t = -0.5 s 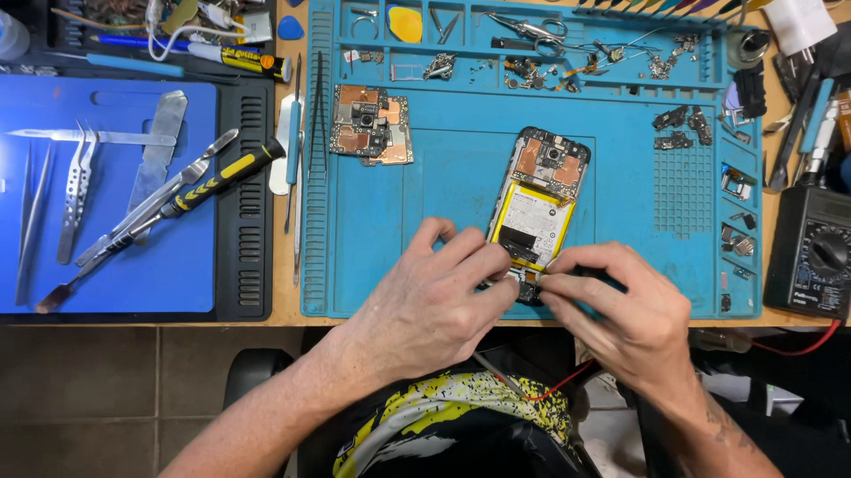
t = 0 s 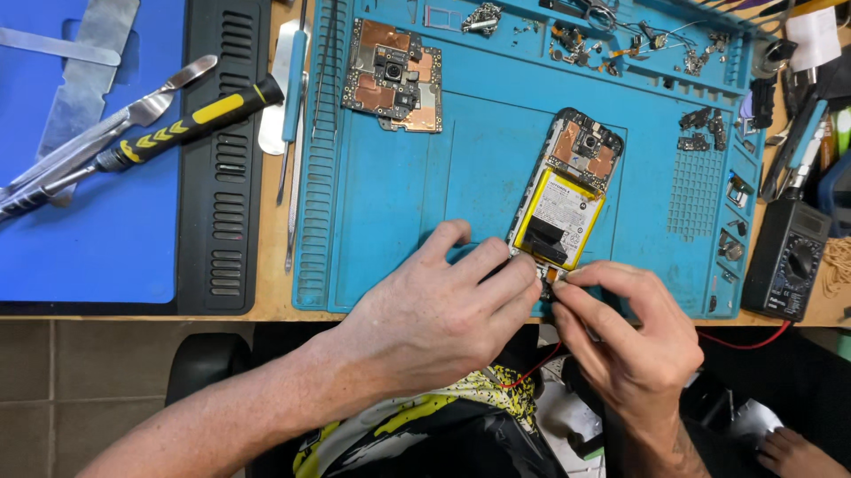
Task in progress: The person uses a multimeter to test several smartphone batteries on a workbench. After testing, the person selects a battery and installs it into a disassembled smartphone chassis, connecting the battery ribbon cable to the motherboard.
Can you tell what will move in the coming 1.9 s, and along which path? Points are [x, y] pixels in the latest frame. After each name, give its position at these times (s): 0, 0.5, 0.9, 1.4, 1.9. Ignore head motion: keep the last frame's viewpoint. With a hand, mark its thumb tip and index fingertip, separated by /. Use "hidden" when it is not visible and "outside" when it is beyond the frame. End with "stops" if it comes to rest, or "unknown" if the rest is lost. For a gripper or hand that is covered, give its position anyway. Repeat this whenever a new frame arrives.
left hand: [519, 300]/[523, 286] [508, 301]/[519, 288] [516, 305]/[527, 283] [513, 303]/[518, 290] [535, 296]/[542, 268]
right hand: [560, 293]/[560, 287] [552, 292]/[555, 285] [556, 290]/[554, 281] [534, 295]/[561, 295] [580, 295]/[585, 271]

